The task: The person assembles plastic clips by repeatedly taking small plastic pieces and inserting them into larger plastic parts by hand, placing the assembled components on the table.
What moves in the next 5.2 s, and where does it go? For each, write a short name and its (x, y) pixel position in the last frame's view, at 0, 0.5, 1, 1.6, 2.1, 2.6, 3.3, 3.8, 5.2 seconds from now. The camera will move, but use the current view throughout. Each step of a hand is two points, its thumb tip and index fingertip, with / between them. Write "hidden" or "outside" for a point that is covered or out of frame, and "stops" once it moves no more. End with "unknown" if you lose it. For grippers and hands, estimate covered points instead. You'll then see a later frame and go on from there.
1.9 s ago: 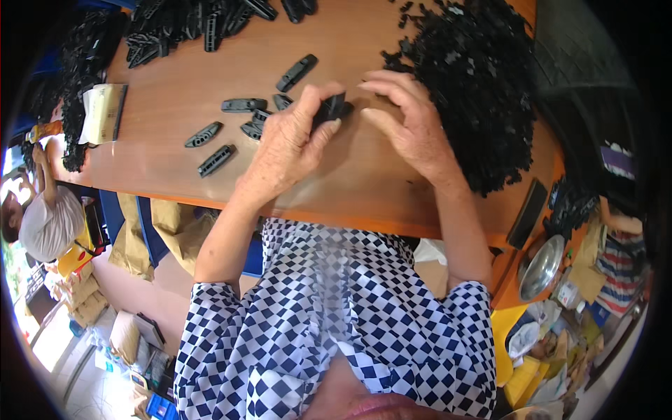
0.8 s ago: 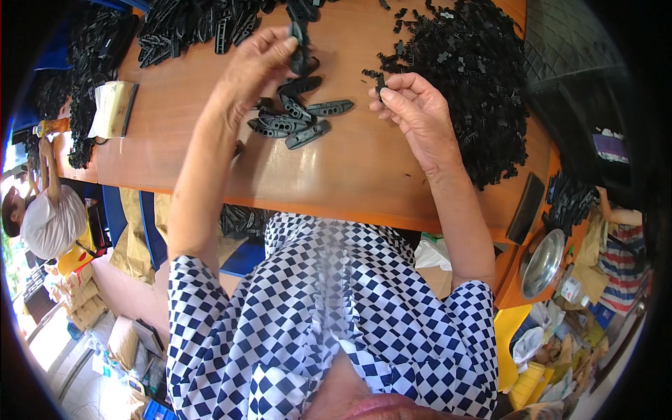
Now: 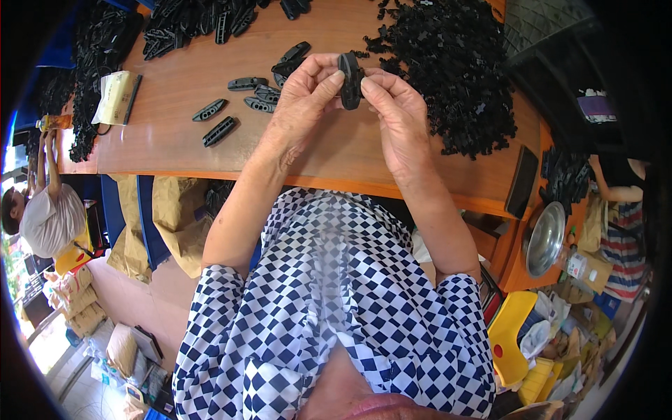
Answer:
black oblong plastic clip: (350, 81) (347, 86) (348, 89) (290, 87) (290, 87) (290, 87) hidden hidden hidden
black oblong plastic clip: hidden hidden hidden hidden (281, 16) (282, 38) (358, 70) (361, 77) (351, 73)
small black plastic insert: hidden hidden hidden (356, 56) (363, 57) (366, 84) (374, 77) (389, 80) hidden
left hand: (343, 73)/(349, 62) (357, 108)/(351, 71) (353, 111)/(351, 71) (291, 44)/(298, 31) (276, 24)/(276, 18) (281, 35)/(268, 34) (347, 69)/(354, 57) (350, 76)/(359, 65) (358, 94)/(348, 56)
right hand: (367, 86)/(362, 85) (358, 90)/(362, 83) (348, 91)/(347, 78) (359, 65)/(363, 56) (372, 57)/(373, 56) (371, 89)/(371, 88) (376, 81)/(376, 79) (394, 81)/(392, 79) (349, 77)/(348, 61)

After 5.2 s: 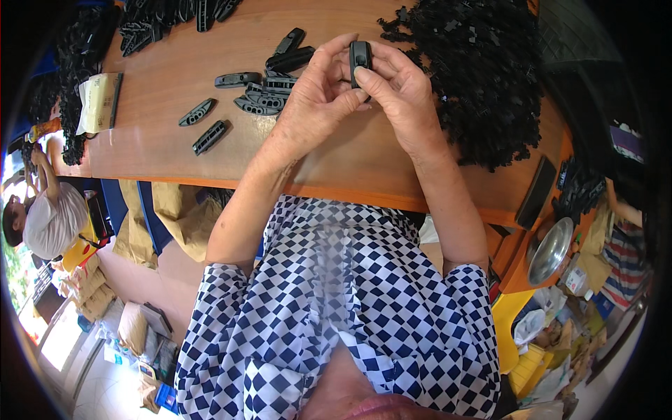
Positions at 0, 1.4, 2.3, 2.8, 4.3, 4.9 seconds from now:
bunch of black plastic clips: (267, 91) (253, 99) hidden hidden hidden hidden
left hand: (368, 91)/(357, 42) (229, 93)/(227, 67) (155, 195)/(157, 187) (171, 62)/(160, 58) (178, 57)/(170, 57) (173, 66)/(168, 65)
right hand: (358, 70)/(357, 47) (298, 128)/(252, 70) (193, 220)/(166, 201) outside (227, 8)/outside outside

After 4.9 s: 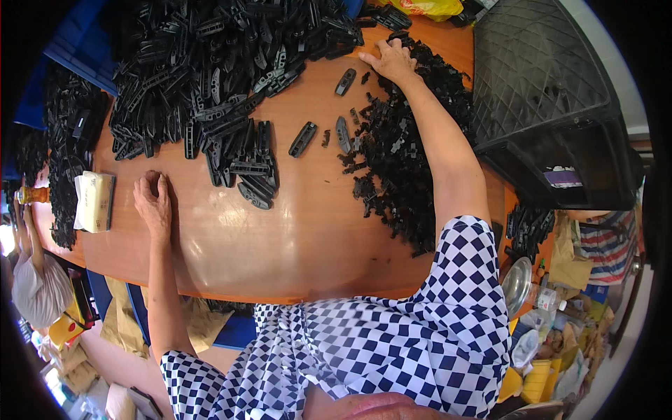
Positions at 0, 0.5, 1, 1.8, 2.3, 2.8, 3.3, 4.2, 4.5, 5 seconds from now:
black oblong plastic clip: hidden hidden hidden hidden hidden hidden hidden (318, 159) (325, 126) (263, 213)
black oblong plastic clip: (342, 134) (342, 134) (342, 134) hidden hidden hidden hidden (341, 143) (311, 92) (296, 157)
left hand: (160, 177)/(156, 174) (160, 180)/(156, 177) (158, 185)/(156, 180) (162, 169)/(159, 166) (161, 165)/(156, 162) (231, 162)/(232, 149) (266, 168)/(269, 156) (313, 169)/(305, 156) (316, 131)/(308, 119) (259, 221)/(266, 215)
right hand: (363, 55)/(379, 43) (390, 76)/(389, 68) (385, 31)/(394, 27) (303, 92)/(300, 81) (314, 143)/(314, 110) (300, 142)/(300, 110) (347, 166)/(343, 156) (350, 139)/(351, 133) (317, 91)/(320, 84) (289, 153)/(290, 151)

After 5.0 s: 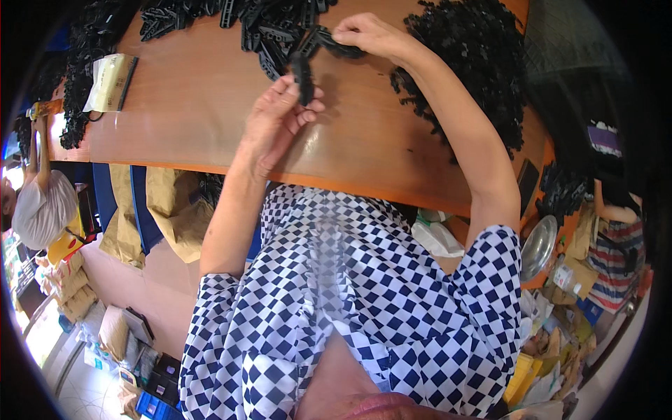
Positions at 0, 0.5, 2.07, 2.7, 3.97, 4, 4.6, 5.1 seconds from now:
black oblong plastic clip: (302, 79) (300, 92) (339, 130) (345, 124) (327, 53) (325, 55) (350, 144) (345, 148)
black oblong plastic clip: hidden hidden hidden hidden (344, 43) (347, 47) (380, 111) (377, 123)
left hand: (296, 85)/(305, 82) (300, 95)/(308, 83) (332, 127)/(345, 107) (358, 146)/(348, 102) (332, 58)/(333, 49) (334, 62)/(332, 54) (368, 106)/(377, 103) (366, 113)/(380, 109)
right hand: (339, 38)/(339, 40) (396, 82)/(401, 74) (350, 131)/(349, 131) (348, 130)/(347, 109) (408, 91)/(411, 88) (408, 92)/(411, 88) (405, 122)/(410, 119) (408, 115)/(405, 107)

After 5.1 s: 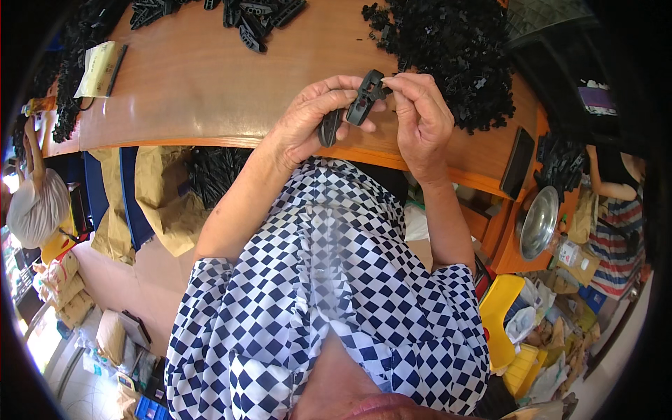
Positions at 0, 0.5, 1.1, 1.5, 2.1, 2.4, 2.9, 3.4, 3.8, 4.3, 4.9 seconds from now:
black oblong plastic clip: (330, 126) (326, 133) (332, 100) (329, 104) (212, 98) (170, 102) stops
black oblong plastic clip: (364, 98) (365, 118) (361, 86) (356, 85) (169, 87) stops
black oblong plastic clip: hidden hidden hidden hidden hidden hidden (265, 39) (334, 57) (344, 65) (325, 62) (322, 72)
small black plastic insert: hidden hidden hidden hidden (408, 96) (409, 98) (408, 98) (399, 92) (364, 86) (357, 84) hidden
left hand: (351, 87)/(368, 85) (355, 104)/(371, 104) (359, 112)/(357, 82) (342, 123)/(338, 78) (170, 104)/(171, 80) (244, 61)/(256, 42) (250, 50)/(253, 34) (317, 76)/(317, 67) (353, 95)/(343, 70) (342, 100)/(332, 68) (348, 116)/(343, 80)
right hand: (398, 88)/(394, 78) (379, 106)/(373, 102) (367, 103)/(382, 74) (336, 102)/(334, 87) (407, 99)/(413, 92) (409, 102)/(414, 95) (410, 101)/(416, 95) (402, 92)/(402, 90) (368, 91)/(367, 88) (359, 88)/(360, 87) (354, 97)/(354, 94)

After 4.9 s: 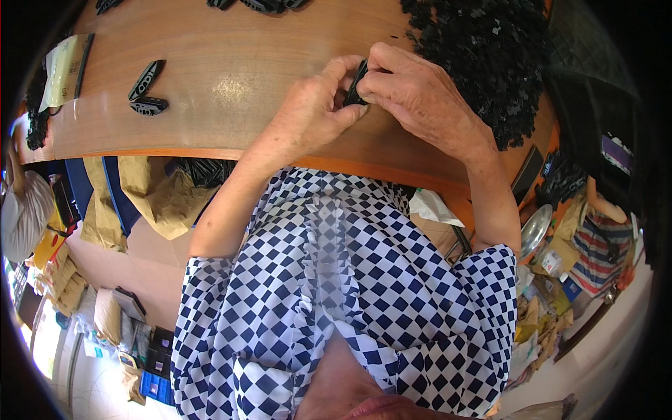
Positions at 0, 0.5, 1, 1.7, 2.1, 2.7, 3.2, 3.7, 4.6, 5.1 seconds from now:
black oblong plastic clip: (357, 84) (396, 81) (259, 75) (209, 83) (179, 90) stops
black oblong plastic clip: hidden hidden hidden outside (347, 54) (374, 56) (376, 80) (377, 109) (288, 85) (186, 86)
small black plastic insert: hidden hidden hidden (410, 62) (422, 64) (398, 70) hidden hidden hidden hidden
left hand: (362, 107)/(358, 64) (368, 103)/(364, 49) (253, 75)/(246, 58) outside (343, 52)/(355, 42) (361, 55)/(381, 45) (367, 62)/(390, 69) (376, 100)/(391, 86) (293, 96)/(287, 68) (289, 2)/outside
right hand: (373, 92)/(374, 87) (367, 83)/(361, 58) (419, 76)/(439, 73) (412, 73)/(420, 66) (424, 74)/(431, 67) (406, 73)/(416, 67) (398, 76)/(390, 67) (387, 103)/(384, 90) (373, 93)/(382, 68) (394, 71)/(396, 65)

